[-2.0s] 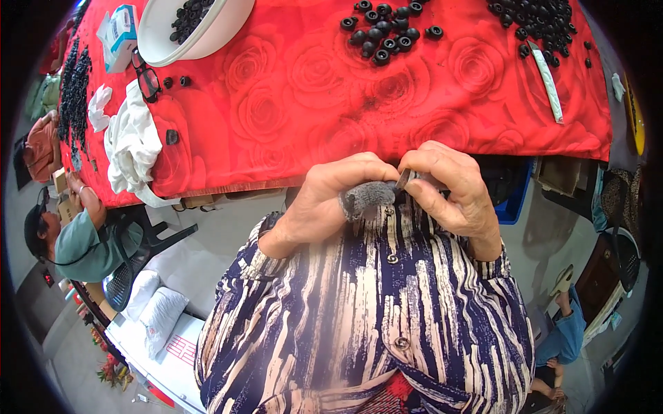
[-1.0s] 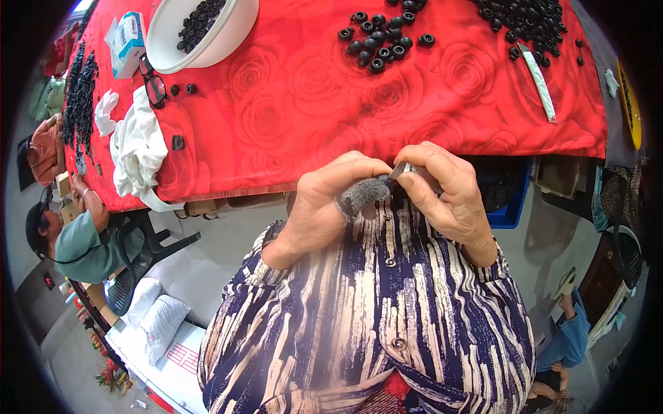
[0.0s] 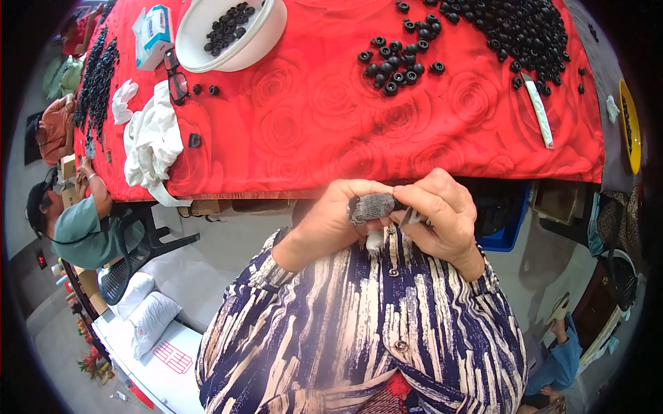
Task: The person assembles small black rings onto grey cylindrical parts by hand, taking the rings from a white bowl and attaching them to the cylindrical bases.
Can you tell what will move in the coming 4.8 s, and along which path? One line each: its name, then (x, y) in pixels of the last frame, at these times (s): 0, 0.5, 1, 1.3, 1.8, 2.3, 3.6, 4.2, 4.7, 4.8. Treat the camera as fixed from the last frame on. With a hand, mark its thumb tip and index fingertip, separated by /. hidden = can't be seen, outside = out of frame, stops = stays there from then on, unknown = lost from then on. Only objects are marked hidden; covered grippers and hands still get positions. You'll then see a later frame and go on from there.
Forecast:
small metal blade with wrapped handle: (410, 215) (426, 211) (452, 170) (452, 174) (449, 181) (440, 169) (413, 180) stops
small black rounded ring: (398, 203) (360, 159) hidden hidden hidden hidden hidden hidden hidden hidden
small black rounded ring: (372, 70) (372, 70) (372, 70) (372, 70) (380, 71) (377, 144) (399, 182) stops
left hand: (384, 202)/(401, 197) (344, 167)/(358, 149) (230, 35)/(226, 17) (352, 79)/(355, 68) (375, 86)/(378, 68) (370, 151)/(382, 134) (394, 198)/(405, 179) stops
right hand: (402, 213)/(401, 188) (411, 191)/(416, 186) (436, 158)/(443, 150) (434, 158)/(440, 151) (430, 161)/(438, 152) (426, 176)/(425, 156) (412, 192)/(415, 173) stops

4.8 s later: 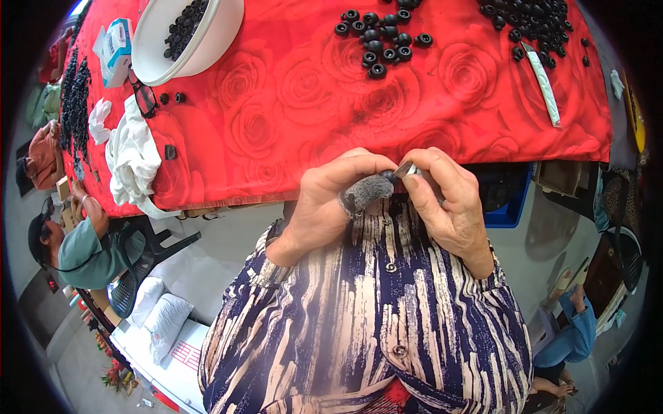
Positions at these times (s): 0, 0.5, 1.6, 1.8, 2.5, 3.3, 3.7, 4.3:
small metal blade with wrapped handle: (407, 169) (406, 171) (424, 193) (415, 202) (430, 180) (444, 173) (453, 173) (417, 209)
small black rounded ring: (388, 176) (387, 178) (393, 180) (399, 187) hidden hidden hidden hidden
small black rounded ring: (342, 29) (342, 29) (342, 29) (342, 29) (342, 29) (352, 37) (359, 110) (387, 211)
left hand: (383, 190)/(396, 171) (381, 191)/(394, 170) (375, 183)/(393, 165) (379, 186)/(401, 180) (162, 59)/(157, 31) (348, 45)/(356, 26) (350, 101)/(362, 107) (382, 208)/(383, 212)
right hand: (406, 182)/(407, 165) (405, 182)/(406, 166) (406, 201)/(405, 172) (398, 201)/(398, 175) (411, 164)/(421, 157) (422, 155)/(430, 146) (416, 161)/(427, 131) (380, 227)/(376, 194)

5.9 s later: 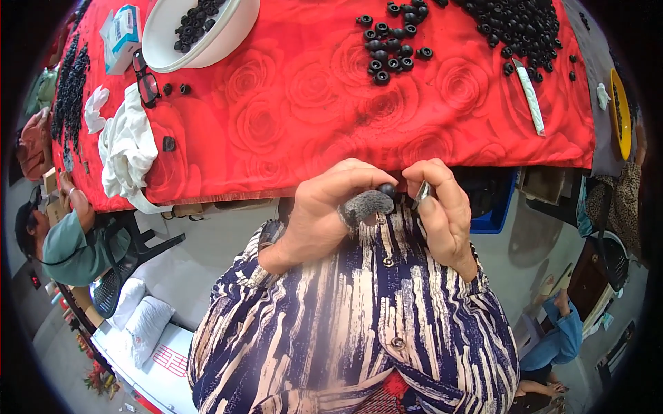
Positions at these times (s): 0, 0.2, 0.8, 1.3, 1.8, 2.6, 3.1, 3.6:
small metal blade with wrapped handle: (424, 191) (409, 183) (405, 185) (404, 183) (402, 181) (417, 195) (404, 187) (395, 206)
left hand: (380, 209)/(390, 183) (383, 207)/(391, 181) (384, 209)/(390, 185) (382, 205)/(391, 186) (378, 202)/(389, 184) (376, 192)/(391, 182) (383, 206)/(397, 192) (373, 201)/(389, 191)
right hand: (412, 201)/(410, 174) (408, 191)/(407, 174) (401, 194)/(404, 177) (401, 192)/(404, 175) (403, 187)/(404, 171) (416, 204)/(414, 186) (406, 198)/(405, 181) (405, 212)/(402, 199)

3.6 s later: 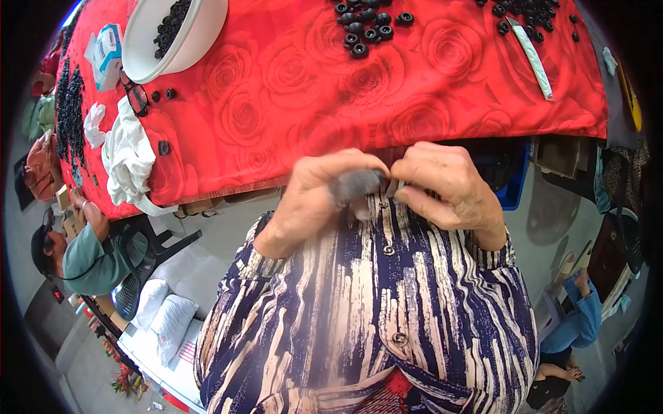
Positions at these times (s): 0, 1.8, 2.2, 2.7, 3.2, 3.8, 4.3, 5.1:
small metal blade with wrapped handle: (394, 187) (410, 168) (398, 166) (396, 169) (403, 177) (412, 187) (428, 185) (447, 165)
small black rounded ring: (379, 176) (383, 175) (384, 176) (384, 178) (382, 180) (392, 172) (295, 122) hidden
left hand: (368, 183)/(385, 172) (375, 182)/(388, 169) (376, 183)/(388, 168) (372, 183)/(387, 170) (366, 179)/(382, 166) (374, 170)/(393, 161) (288, 129)/(288, 108) (360, 67)/(355, 50)
right hand: (405, 193)/(401, 179) (409, 179)/(403, 159) (401, 173)/(397, 159) (401, 174)/(397, 161) (398, 211)/(395, 195) (390, 183)/(391, 157) (406, 166)/(411, 156) (425, 152)/(432, 138)

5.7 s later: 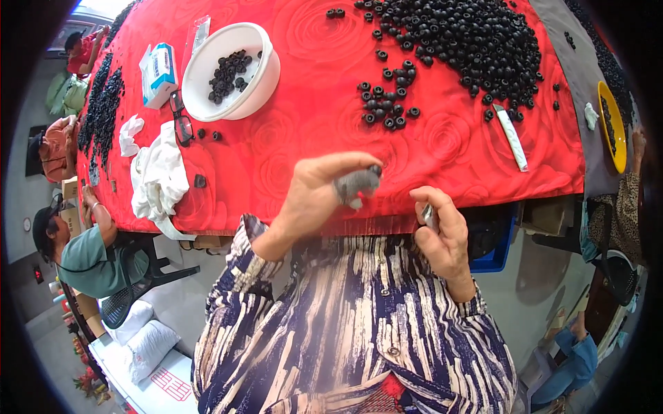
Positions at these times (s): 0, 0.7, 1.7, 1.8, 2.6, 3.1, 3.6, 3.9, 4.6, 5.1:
small metal blade with wrapped handle: (429, 215) (401, 215) (396, 212) (396, 214) (391, 223) (402, 208) (398, 213) (397, 213) (418, 233) (416, 258)
small black rounded ring: (375, 171) (383, 219) (382, 216) (380, 217) (382, 219) (390, 211) (388, 215) (388, 213) (390, 224) (390, 233)
left hand: (367, 179)/(376, 162) (380, 230)/(389, 209) (378, 229)/(385, 210) (377, 231)/(384, 212) (376, 230)/(387, 218) (380, 221)/(393, 207) (377, 225)/(392, 212) (377, 221)/(391, 212) (372, 228)/(380, 214) (381, 235)/(392, 229)
right hand: (415, 226)/(415, 202) (400, 222)/(401, 211) (395, 220)/(398, 208) (396, 221)/(397, 208) (396, 228)/(395, 219) (402, 214)/(401, 203) (402, 220)/(399, 210) (401, 220)/(400, 211) (385, 229)/(391, 212) (385, 249)/(394, 229)

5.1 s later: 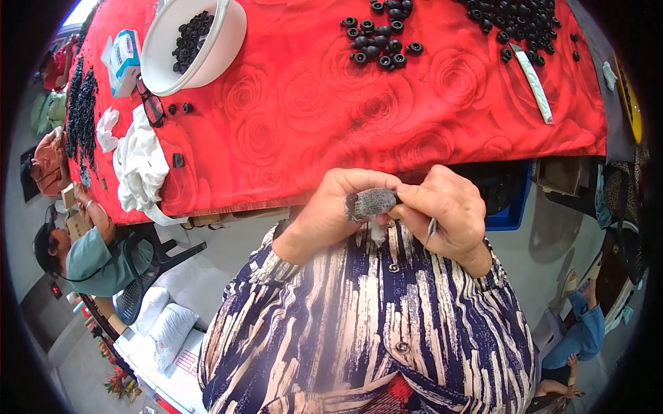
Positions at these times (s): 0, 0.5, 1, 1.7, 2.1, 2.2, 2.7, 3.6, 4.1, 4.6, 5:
small metal blade with wrapped handle: (431, 228) (413, 175) (407, 176) (423, 194) (419, 203) (424, 211) (420, 233) (431, 216) (445, 238) (417, 247) (430, 235)
small black rounded ring: (398, 198) (395, 185) (393, 182) (394, 176) (396, 192) (397, 196) (390, 196) (379, 183) stops
left hand: (387, 199)/(400, 190) (389, 195)/(399, 176) (388, 194)/(398, 176) (382, 181)/(393, 169) (383, 194)/(396, 183) (384, 198)/(397, 186) (376, 198)/(391, 184) (362, 177)/(375, 164) (370, 193)/(379, 168) (379, 194)/(375, 169) (381, 202)/(374, 171)
right hand: (393, 217)/(403, 192) (412, 182)/(410, 169) (408, 185)/(408, 169) (417, 209)/(415, 191) (399, 201)/(401, 179) (399, 203)/(400, 187) (407, 208)/(399, 186) (393, 191)/(372, 166) (413, 205)/(407, 180) (393, 208)/(379, 184) (409, 200)/(401, 168)

